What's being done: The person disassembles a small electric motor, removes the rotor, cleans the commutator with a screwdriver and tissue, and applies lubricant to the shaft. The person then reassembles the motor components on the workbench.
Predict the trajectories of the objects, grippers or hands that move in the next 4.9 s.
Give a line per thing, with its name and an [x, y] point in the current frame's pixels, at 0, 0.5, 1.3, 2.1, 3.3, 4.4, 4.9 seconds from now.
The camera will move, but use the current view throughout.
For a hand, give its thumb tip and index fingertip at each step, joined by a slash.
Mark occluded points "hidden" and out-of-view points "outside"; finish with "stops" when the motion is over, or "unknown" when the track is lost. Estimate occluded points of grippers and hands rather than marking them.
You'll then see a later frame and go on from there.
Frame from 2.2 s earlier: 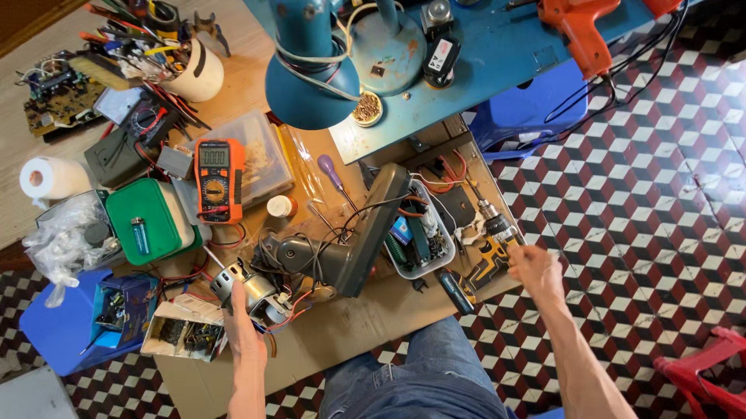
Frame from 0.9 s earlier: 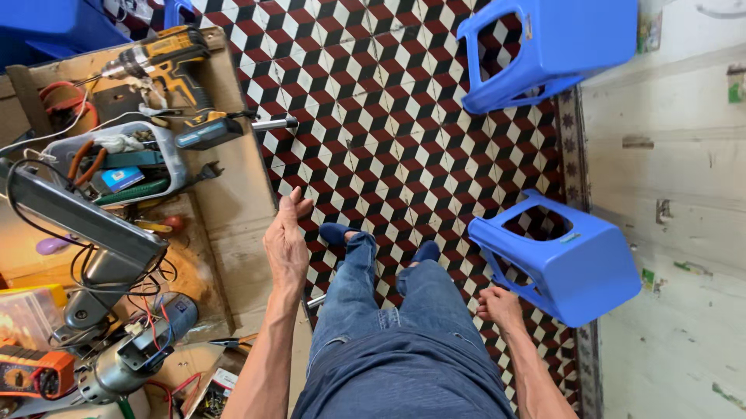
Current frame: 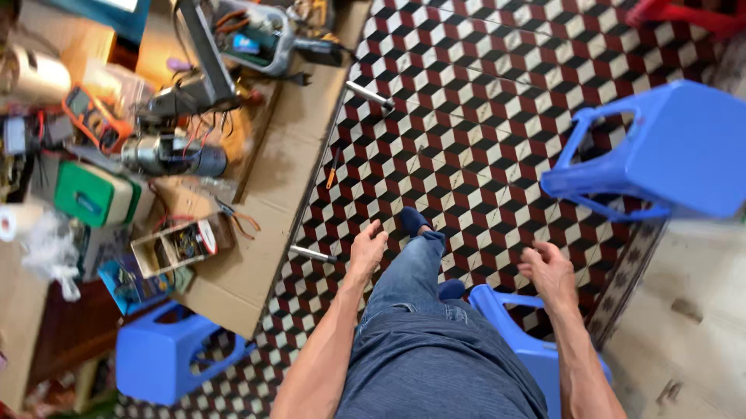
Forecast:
orange-handled knife: [333, 170] [333, 170] [333, 170] [345, 188] [217, 73] [130, 10] [120, 24]
vented metal motor housing with rotor shaft: [147, 155] [147, 155] [147, 155] [147, 155] [147, 155] [151, 137] [148, 136]
motor end cover with copper stator coils: [170, 155] [170, 155] [170, 155] [170, 155] [170, 155] [178, 136] [176, 135]
left hand: [385, 230]/[376, 217] [343, 202]/[321, 210] [323, 210]/[323, 216] [340, 227]/[346, 229] [180, 116]/[181, 139] [165, 122]/[180, 156] [160, 121]/[183, 157]
right hand: [525, 250]/[528, 244] [405, 175]/[406, 168] [340, 184]/[330, 177] [344, 199]/[330, 195] [220, 71]/[225, 80] [136, 81]/[136, 82] [133, 96]/[134, 98]

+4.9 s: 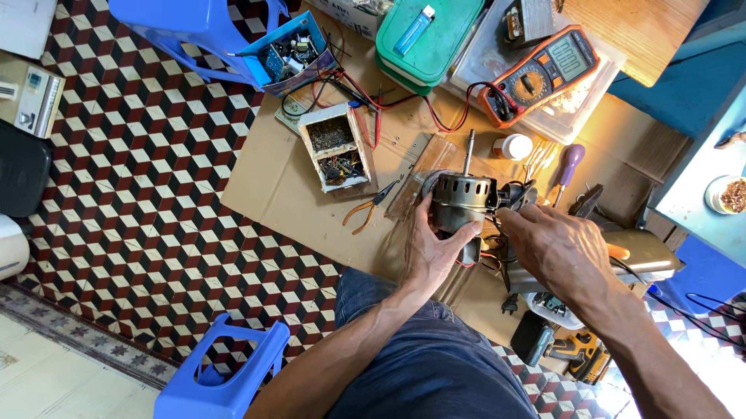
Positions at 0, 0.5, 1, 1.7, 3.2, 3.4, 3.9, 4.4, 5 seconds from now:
orange-handled knife: [611, 250] [671, 278] [666, 272] [654, 237] [633, 294] [647, 287] [584, 261] [550, 245] [545, 244]
right hand: [513, 230]/[512, 226] [548, 241]/[547, 236] [547, 241]/[538, 229] [561, 230]/[539, 212] [537, 244]/[534, 234] [541, 243]/[546, 238] [503, 232]/[481, 203] [486, 218]/[467, 197] [484, 223]/[471, 201]

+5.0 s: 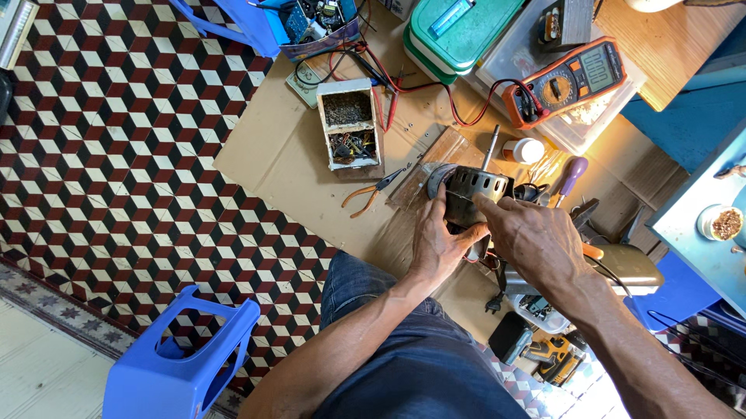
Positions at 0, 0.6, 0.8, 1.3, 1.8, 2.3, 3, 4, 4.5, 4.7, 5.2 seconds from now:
orange-handled knife: [587, 249] [580, 241] [576, 242] [588, 240] [586, 242] [520, 260] [462, 275] [513, 317] stops
vented metal motor housing with rotor shaft: [479, 186] [482, 185] [482, 183] [480, 181] [480, 181] [477, 184] [462, 192] [471, 201] [492, 206] stops
motor end cover with copper stator coils: [464, 209] [462, 209] [462, 208] [465, 205] [463, 204] [464, 208] [448, 215] [449, 222] [468, 228] stops
left hand: [491, 232]/[441, 183] [486, 229]/[452, 206] [490, 224]/[445, 201] [490, 225]/[450, 194] [491, 224]/[447, 192] [487, 226]/[443, 192] [461, 144]/[449, 138] [481, 153]/[473, 187] [514, 214]/[503, 190] [516, 210]/[503, 188] [517, 205]/[502, 187]
right hand: [493, 223]/[482, 200] [501, 220]/[477, 188] [498, 227]/[480, 186] [509, 220]/[485, 192] [505, 222]/[486, 187] [560, 218]/[555, 200] [451, 284]/[465, 275] [433, 226]/[486, 226] [449, 230]/[502, 229] stops

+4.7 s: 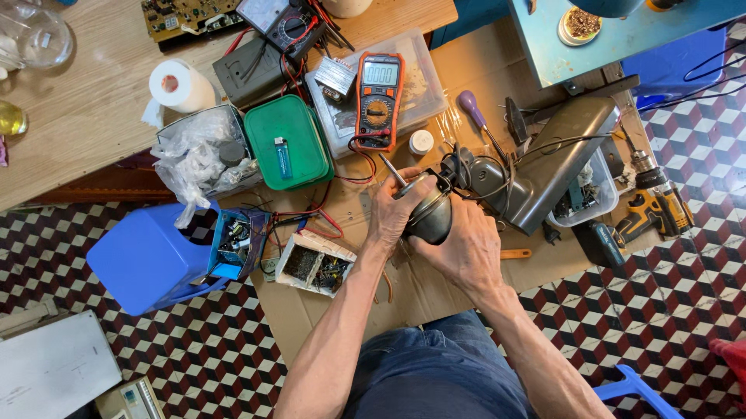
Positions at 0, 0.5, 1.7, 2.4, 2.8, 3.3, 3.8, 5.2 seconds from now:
vented metal motor housing with rotor shaft: [421, 194] [420, 194] [416, 197] [418, 197] [418, 201] [418, 200] [417, 200] [419, 210]
motor end cover with copper stator coils: [432, 219] [432, 219] [430, 223] [431, 224] [432, 228] [439, 231] [441, 239] [468, 254]
left hand: [430, 183]/[419, 171] [425, 181]/[418, 172] [393, 165]/[410, 175] [393, 165]/[406, 174] [395, 168]/[405, 176] [393, 167]/[407, 176] [388, 168]/[405, 177] [398, 185]/[410, 188]
right hand: [416, 243]/[447, 199] [417, 244]/[450, 198] [416, 246]/[448, 199] [417, 248]/[451, 201] [418, 253]/[452, 207] [426, 255]/[457, 213] [432, 264]/[461, 222] [461, 278]/[485, 232]

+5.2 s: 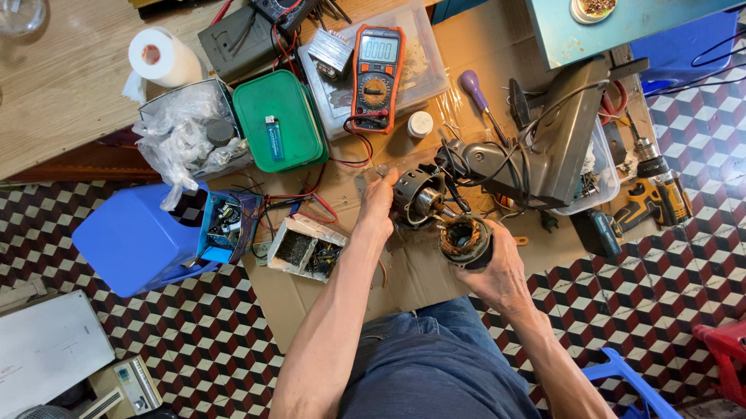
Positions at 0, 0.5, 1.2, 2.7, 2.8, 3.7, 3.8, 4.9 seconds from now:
motor end cover with copper stator coils: [465, 241] [467, 231] [457, 223] stops
left hand: [395, 169]/[407, 172] [390, 169]/[399, 174] [386, 173]/[393, 181] [389, 175]/[396, 185] [389, 176]/[395, 184] [389, 174]/[402, 176] [390, 174]/[404, 176] [395, 172]/[409, 175]
right hand: [457, 265]/[483, 219] [454, 252]/[484, 211] [446, 242]/[475, 201] [466, 245]/[479, 202] [469, 243]/[484, 199] [452, 217]/[460, 202] [453, 216]/[458, 204] [459, 216]/[466, 201]

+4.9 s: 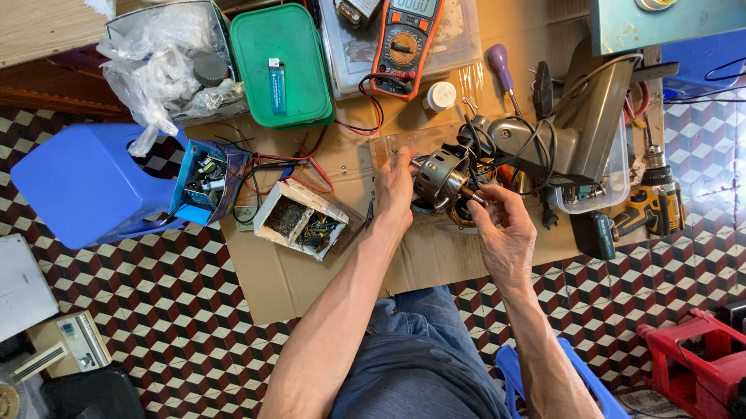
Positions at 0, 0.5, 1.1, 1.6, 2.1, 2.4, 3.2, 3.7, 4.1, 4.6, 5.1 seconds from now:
left hand: [402, 149]/[415, 154] [403, 149]/[418, 152] [404, 150]/[417, 154] [401, 150]/[415, 153] [400, 173]/[386, 158] [485, 236]/[487, 224] [431, 229]/[432, 238] [401, 234]/[404, 230] [409, 234]/[413, 230] stops
right hand: [472, 206]/[482, 190] [477, 202]/[483, 194] [496, 205]/[501, 196] [536, 204]/[520, 202] [530, 200]/[517, 210] [499, 233]/[483, 240] [487, 238]/[489, 228] [467, 191]/[477, 176] stops

